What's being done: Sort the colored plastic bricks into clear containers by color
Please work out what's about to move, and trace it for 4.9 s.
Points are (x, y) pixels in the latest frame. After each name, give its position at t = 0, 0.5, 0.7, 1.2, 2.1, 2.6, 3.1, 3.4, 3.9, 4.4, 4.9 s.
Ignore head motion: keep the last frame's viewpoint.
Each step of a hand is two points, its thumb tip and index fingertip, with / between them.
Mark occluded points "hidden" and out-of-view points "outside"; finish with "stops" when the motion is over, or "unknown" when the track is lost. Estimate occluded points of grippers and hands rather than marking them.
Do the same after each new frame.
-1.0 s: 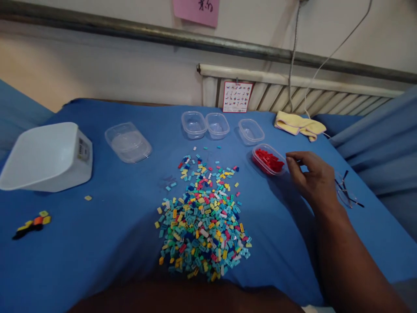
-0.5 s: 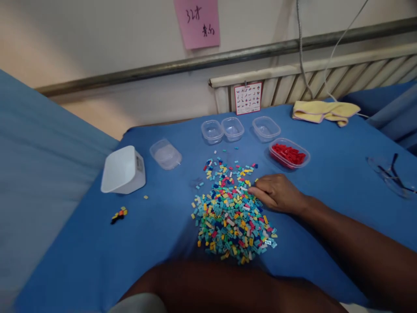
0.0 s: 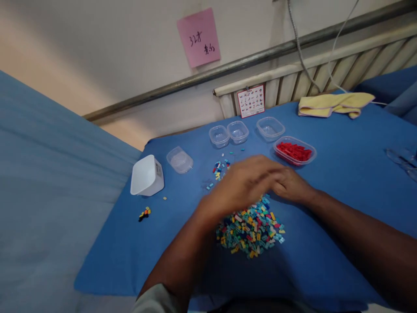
pile of mixed colored bricks: (249, 226) (249, 226) (249, 226) (249, 226) (249, 226) (249, 226) (249, 226) (249, 226) (249, 226) (242, 215) (241, 213)
left hand: (280, 179)/(287, 176) (214, 164)/(216, 165) (213, 166)/(218, 165) (214, 172)/(218, 170) (226, 166)/(230, 168) (228, 169)/(232, 167) (272, 153)/(275, 151) (292, 147)/(300, 144) (235, 154)/(234, 153) (231, 171)/(234, 161) (232, 163)/(238, 160)
right hand: (258, 177)/(275, 189) (257, 178)/(273, 190) (257, 179)/(272, 190) (256, 179)/(271, 190) (255, 179)/(269, 190) (255, 178)/(271, 188) (252, 177)/(265, 187) (253, 177)/(258, 184) (258, 175)/(266, 185) (245, 180)/(237, 169) (231, 162)/(228, 159)

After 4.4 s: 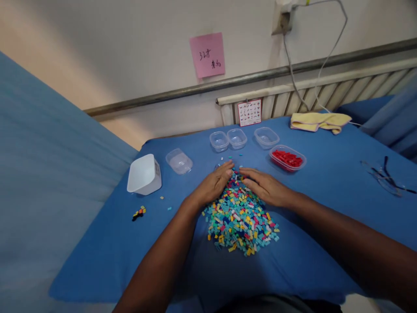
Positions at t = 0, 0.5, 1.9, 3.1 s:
clear container of red bricks: (287, 159) (287, 159) (289, 159) (300, 131)
pile of mixed colored bricks: (240, 214) (238, 214) (232, 208) (232, 208)
left hand: (232, 171)/(233, 164) (232, 165)/(237, 164) (298, 264)/(297, 258) (283, 234)/(284, 227)
right hand: (244, 181)/(236, 172) (231, 164)/(227, 163) (284, 164)/(299, 151) (303, 153)/(313, 144)

